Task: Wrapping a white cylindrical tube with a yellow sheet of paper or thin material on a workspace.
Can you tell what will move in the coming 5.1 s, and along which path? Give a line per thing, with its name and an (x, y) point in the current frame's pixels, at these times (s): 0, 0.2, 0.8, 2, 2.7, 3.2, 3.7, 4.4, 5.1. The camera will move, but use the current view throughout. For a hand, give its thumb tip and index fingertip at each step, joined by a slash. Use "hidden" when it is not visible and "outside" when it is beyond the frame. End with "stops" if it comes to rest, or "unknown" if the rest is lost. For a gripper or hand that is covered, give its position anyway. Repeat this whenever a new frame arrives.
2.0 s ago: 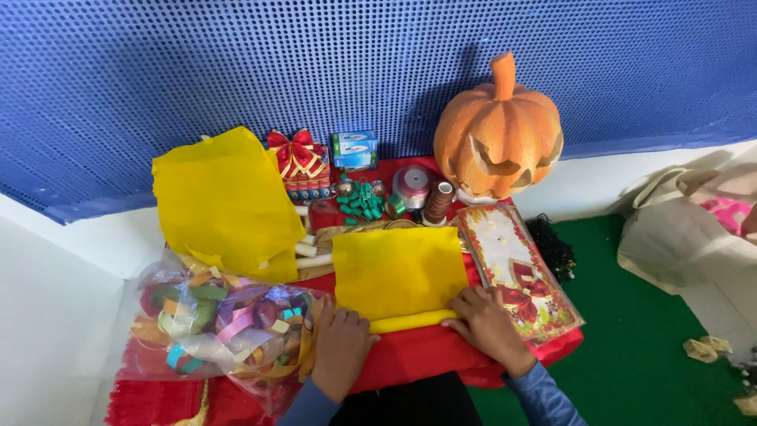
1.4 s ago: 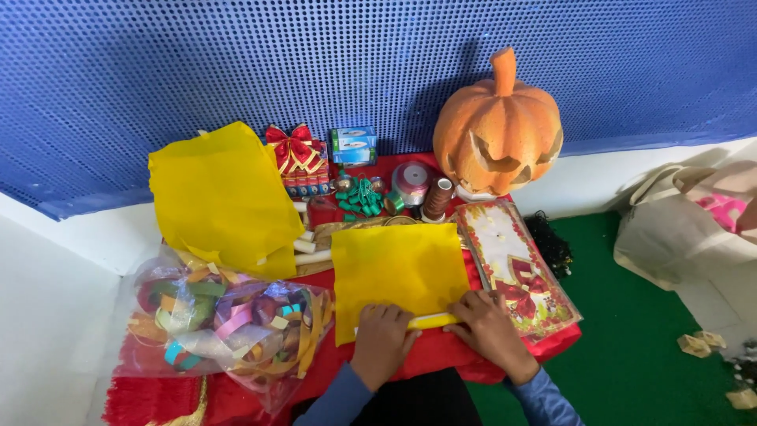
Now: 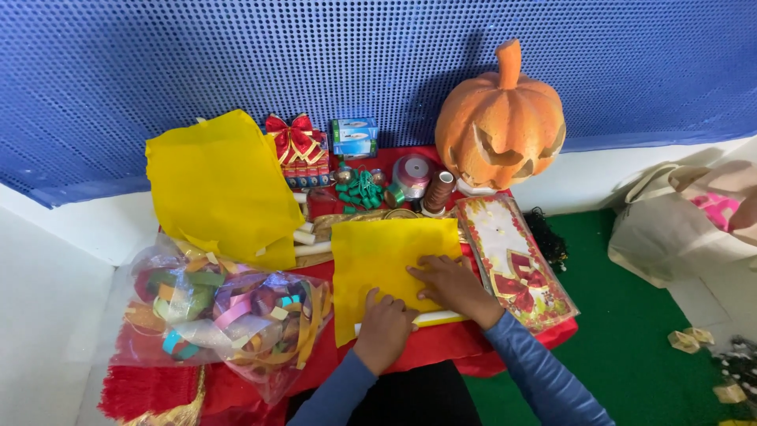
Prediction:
white cylindrical tube: (413, 321) (414, 317) (410, 313) (412, 313) (403, 309) (401, 305) hidden hidden hidden
left hand: (416, 322)/(419, 313) (415, 320)/(416, 312) (412, 311)/(412, 307) (413, 309)/(408, 316) (415, 357)/(409, 326) (399, 344)/(389, 309) (384, 328)/(382, 306) stops
right hand: (422, 294)/(408, 269) (420, 292)/(405, 265) (447, 271)/(435, 246) (425, 330)/(416, 311) (418, 318)/(411, 305) (420, 312)/(409, 300) (420, 307)/(408, 298) stops

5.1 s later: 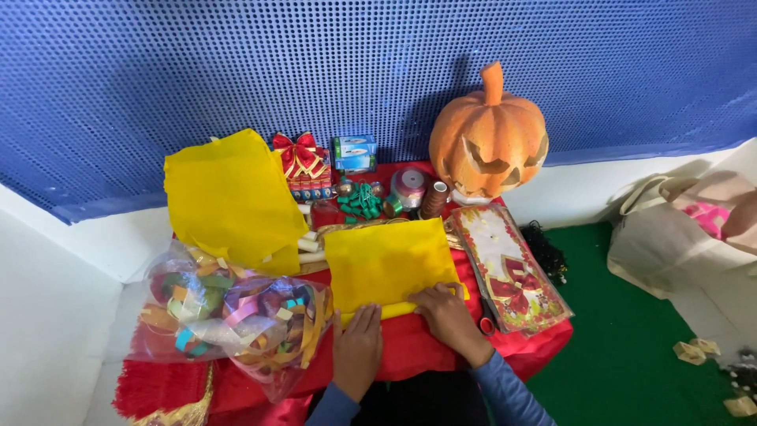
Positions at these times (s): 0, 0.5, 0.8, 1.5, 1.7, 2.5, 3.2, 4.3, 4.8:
left hand: (379, 331)/(379, 307) (373, 324)/(378, 307) (372, 324)/(377, 306) (396, 330)/(395, 306) (399, 322)/(400, 303) (393, 306)/(393, 301) (391, 302)/(388, 298) (382, 294)/(387, 287) (405, 315)/(397, 290)
right hand: (417, 308)/(407, 299) (416, 308)/(409, 301) (416, 307)/(409, 300) (416, 306)/(408, 299) (415, 306)/(408, 298) (413, 300)/(406, 298) (411, 291)/(411, 296) (404, 299)/(403, 288) (406, 297)/(397, 288)

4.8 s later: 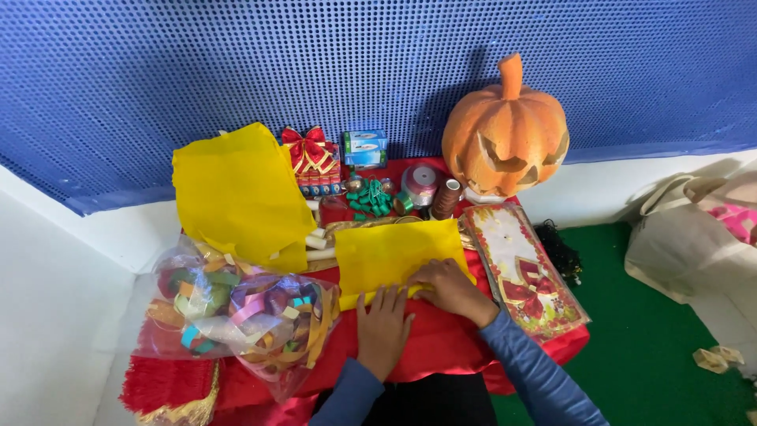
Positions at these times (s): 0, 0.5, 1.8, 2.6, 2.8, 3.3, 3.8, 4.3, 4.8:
yellow wrapping sheet: (401, 260) (411, 277) stops
left hand: (413, 315)/(405, 289) (398, 335)/(389, 316) (356, 338)/(361, 333) (358, 339)/(352, 339) (357, 338)/(350, 342) (413, 330)/(411, 315) (410, 320)/(411, 316) (410, 320)/(408, 313) (406, 320)/(404, 313)
right hand: (415, 297)/(406, 287) (433, 313)/(427, 306) (437, 313)/(428, 305) (438, 313)/(427, 304) (437, 313)/(427, 304) (438, 314)/(427, 305) (454, 307)/(456, 284) (462, 317)/(461, 301) (483, 310)/(480, 299)

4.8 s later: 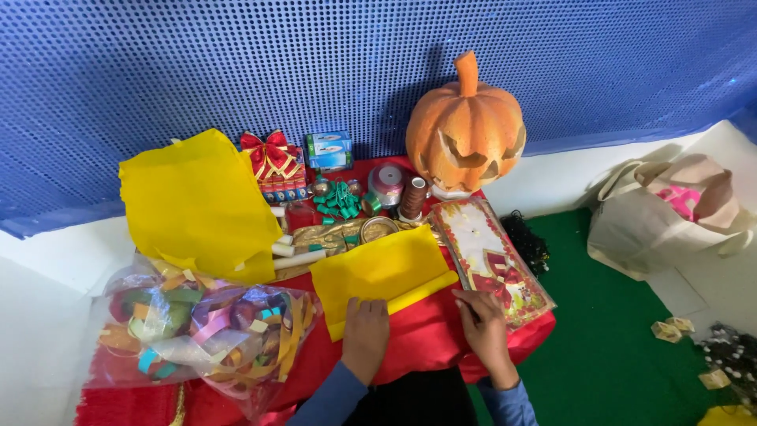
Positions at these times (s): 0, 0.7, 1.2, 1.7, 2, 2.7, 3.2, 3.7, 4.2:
left hand: (383, 319)/(382, 312) (382, 324)/(379, 323) (378, 327)/(380, 312) (404, 348)/(380, 315) (417, 358)/(378, 312) (390, 336)/(379, 310) (394, 334)/(376, 302) (386, 317)/(370, 285) (381, 313)/(369, 285)
right hand: (458, 303)/(455, 292) (405, 321)/(401, 313) (404, 314)/(398, 311) (403, 305)/(391, 290) (406, 317)/(395, 300) (408, 320)/(399, 310) (405, 320)/(396, 305) (404, 322)/(394, 299) (402, 309)/(389, 293)

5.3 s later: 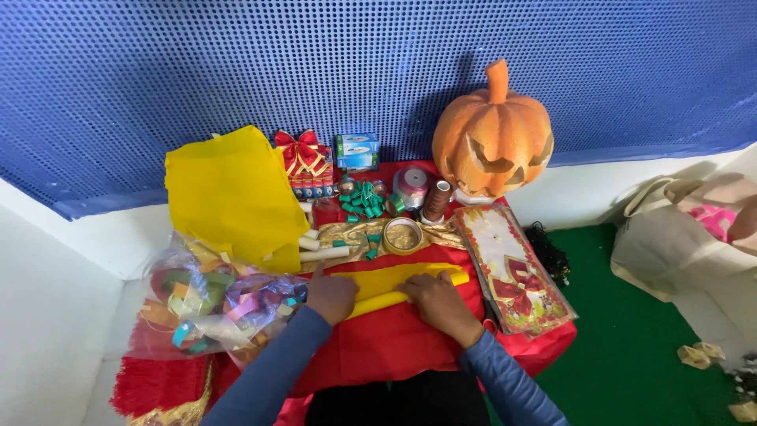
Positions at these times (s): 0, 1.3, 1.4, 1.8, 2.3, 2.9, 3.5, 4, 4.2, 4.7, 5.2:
yellow wrapping sheet: (390, 290) (409, 310) (409, 309) (409, 302) (405, 295) (401, 291) (398, 284) (395, 282) (394, 281) (393, 273) (399, 271)
left hand: (347, 298)/(351, 293) (422, 366)/(410, 331) (422, 361)/(409, 328) (433, 365)/(401, 312) (430, 343)/(391, 290) (422, 329)/(382, 276) (416, 311)/(381, 264) (402, 294)/(384, 259) (403, 293)/(384, 255) (399, 290)/(378, 249) (397, 281)/(392, 268)
right hand: (407, 296)/(398, 291) (421, 317)/(417, 310) (422, 317)/(417, 305) (426, 326)/(418, 309) (416, 315)/(408, 290) (413, 300)/(400, 278) (408, 282)/(392, 269) (395, 286)/(388, 267) (393, 278)/(385, 263) (394, 247)/(381, 247) (410, 243)/(391, 247)

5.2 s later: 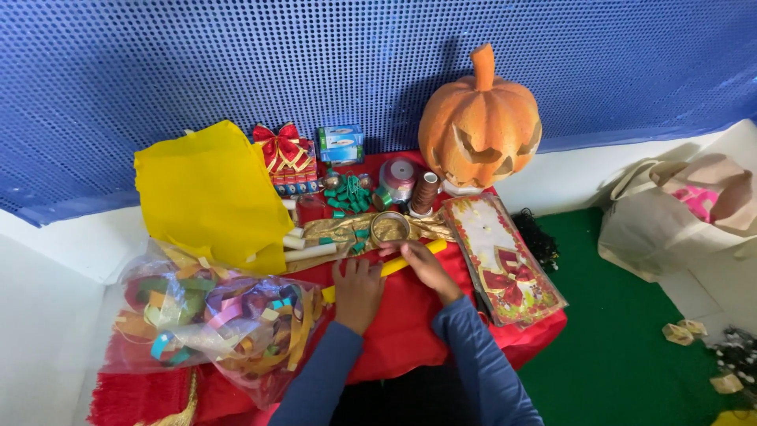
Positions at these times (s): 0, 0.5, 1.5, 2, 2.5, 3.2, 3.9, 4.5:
right hand: (394, 240)/(376, 244) (383, 251)/(381, 247) (401, 257)/(392, 248) (401, 261)/(391, 253) (397, 264)/(387, 253) stops

